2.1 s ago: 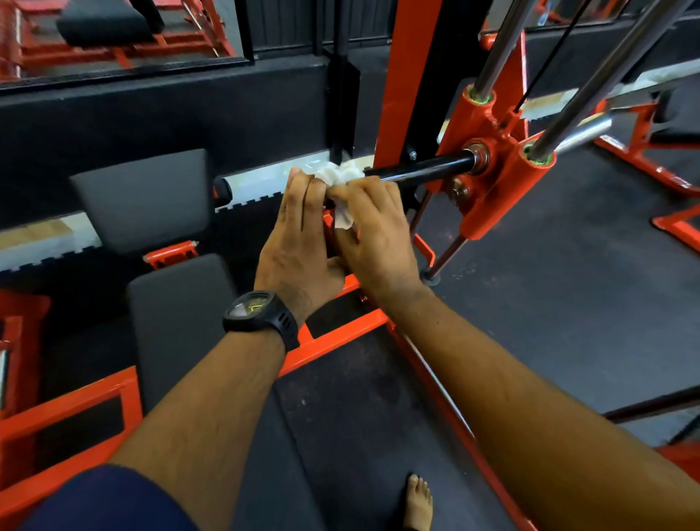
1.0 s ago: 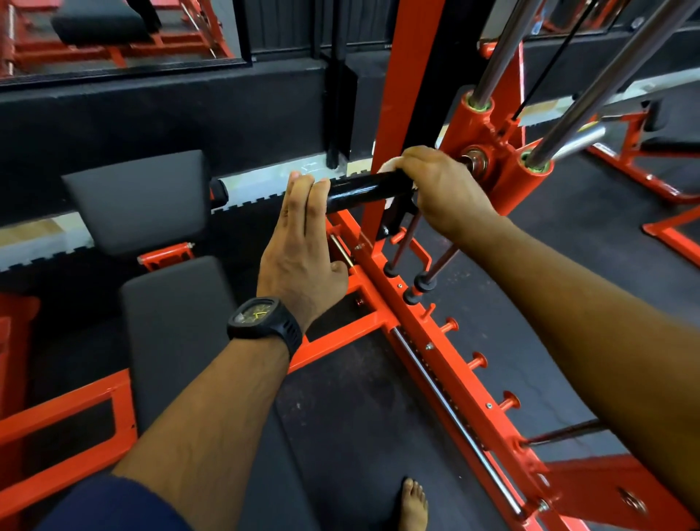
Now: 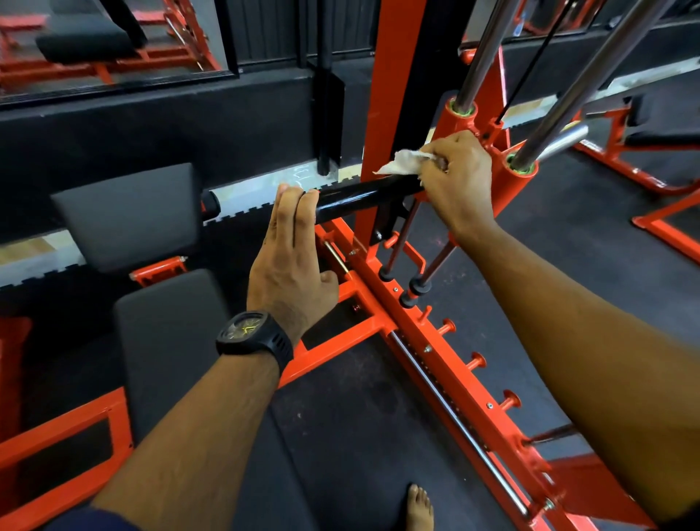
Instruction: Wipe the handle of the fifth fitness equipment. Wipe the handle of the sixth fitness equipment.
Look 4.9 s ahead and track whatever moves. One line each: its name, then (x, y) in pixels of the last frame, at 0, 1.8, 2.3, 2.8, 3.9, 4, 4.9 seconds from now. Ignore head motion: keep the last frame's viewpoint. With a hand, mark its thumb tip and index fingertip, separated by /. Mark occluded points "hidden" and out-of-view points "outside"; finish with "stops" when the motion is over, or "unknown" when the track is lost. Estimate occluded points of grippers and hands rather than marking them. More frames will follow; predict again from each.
white wet wipe: (407, 163) (371, 174) (435, 245) (604, 458) hidden hidden hidden
left hand: (321, 273)/(308, 196) (342, 258)/(305, 189) (385, 292)/(370, 243) (574, 476)/(567, 426) unknown
right hand: (435, 161)/(420, 155) (395, 175)/(374, 173) (441, 260)/(431, 261) (617, 475)/(598, 468) unknown

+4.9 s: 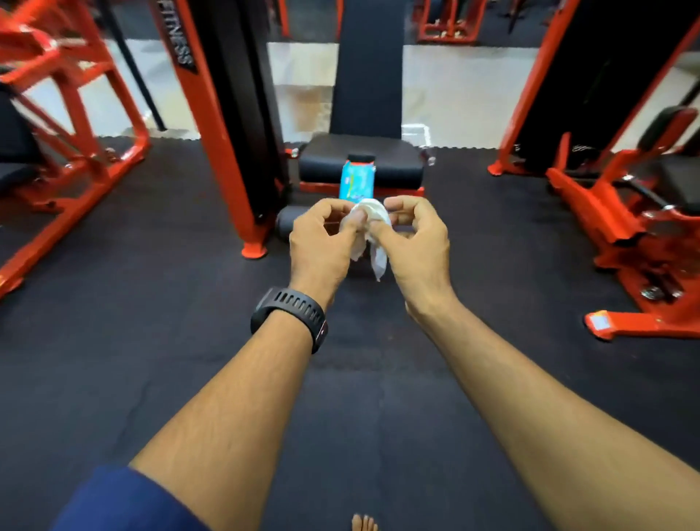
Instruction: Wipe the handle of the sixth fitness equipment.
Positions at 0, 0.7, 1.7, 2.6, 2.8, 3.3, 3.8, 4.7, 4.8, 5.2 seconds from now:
white wet wipe: (372, 228) (655, 43) outside (696, 133) (675, 155) (631, 178) (639, 187) (632, 194) (630, 189) (634, 185)
left hand: (358, 212)/(357, 212) (649, 51)/(652, 39) outside (679, 134)/(686, 133) (659, 151)/(664, 153) (623, 176)/(632, 179) stops
right hand: (373, 218)/(383, 207) (657, 56)/(655, 39) outside (699, 133)/outside (678, 155)/(677, 152) (627, 179)/(629, 180) (637, 191)/(640, 186) (631, 190)/(631, 194) (628, 187)/(629, 188) (634, 184)/(630, 183)

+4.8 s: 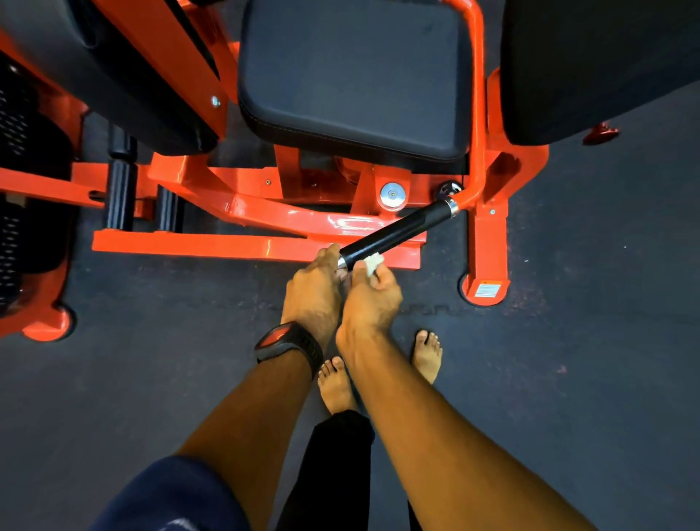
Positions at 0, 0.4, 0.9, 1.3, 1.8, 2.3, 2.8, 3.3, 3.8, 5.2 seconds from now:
white wet wipe: (373, 263) (378, 261) (345, 232) (363, 228) (398, 208) (432, 209) (430, 236) (387, 250) (347, 237) (413, 206)
right hand: (363, 262)/(363, 257) (371, 258)/(368, 268) (361, 264)/(345, 255) (390, 247)/(366, 237) (400, 238)/(390, 224) (428, 226)/(432, 223) (416, 236)/(409, 233) (392, 253)/(376, 250) (369, 280)/(348, 241) (427, 203)/(427, 207)

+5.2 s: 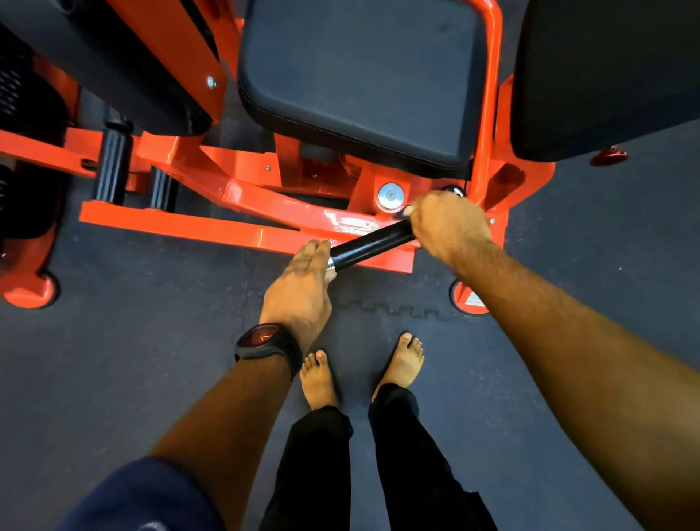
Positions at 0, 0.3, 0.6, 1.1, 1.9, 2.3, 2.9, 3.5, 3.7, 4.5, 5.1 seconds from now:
white wet wipe: (409, 210) (413, 208) (415, 210) (371, 259) (364, 231) (351, 228) (343, 231) (406, 207) (418, 207) (383, 253) (366, 241)
left hand: (323, 268)/(320, 235) (322, 269)/(322, 233) (323, 268)/(321, 233) (329, 270)/(321, 231) (321, 297)/(320, 246) (328, 304)/(319, 243) (320, 309)/(319, 246) (313, 305)/(318, 241) (312, 303)/(319, 239) (317, 304)/(319, 241) (370, 259)/(374, 218)
right hand: (424, 209)/(423, 213) (427, 217)/(418, 211) (422, 238)/(414, 212) (365, 265)/(358, 256) (353, 249)/(348, 242) (359, 263)/(344, 234) (362, 255)/(343, 235) (414, 241)/(404, 206) (408, 242)/(411, 211) (383, 252)/(375, 244) (382, 207)/(360, 246)

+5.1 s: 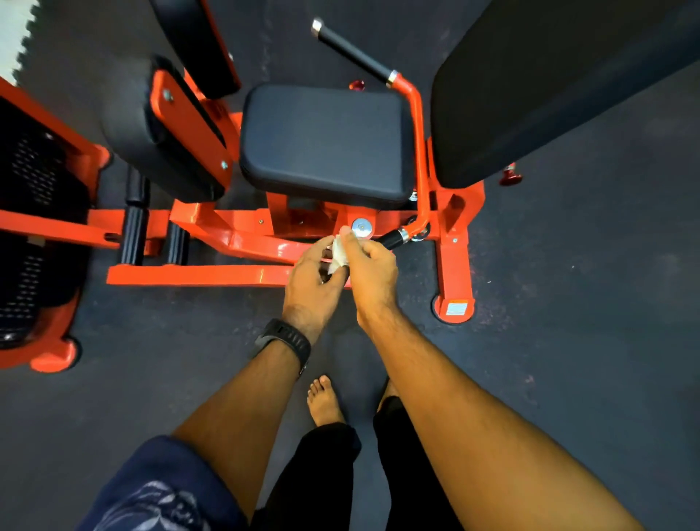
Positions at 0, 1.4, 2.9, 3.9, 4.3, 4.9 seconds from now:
white wet wipe: (339, 253) hidden outside outside (393, 35) (382, 68)

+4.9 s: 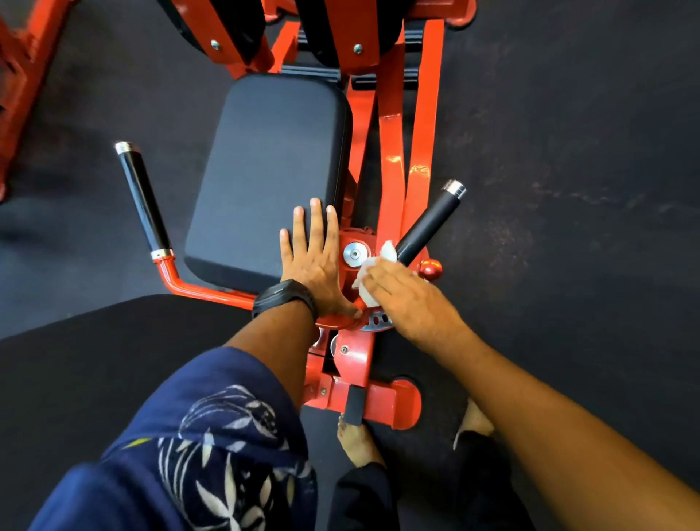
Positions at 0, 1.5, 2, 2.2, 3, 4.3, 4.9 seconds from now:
white wet wipe: (374, 272) (375, 269) (392, 257) (396, 244) (432, 203) (446, 219) (439, 210)
right hand: (381, 288)/(372, 275) (374, 298)/(384, 263) (399, 272)/(390, 256) (405, 259)/(394, 243) (411, 240)/(405, 239) (428, 242)/(445, 226) (413, 240)/(414, 232)

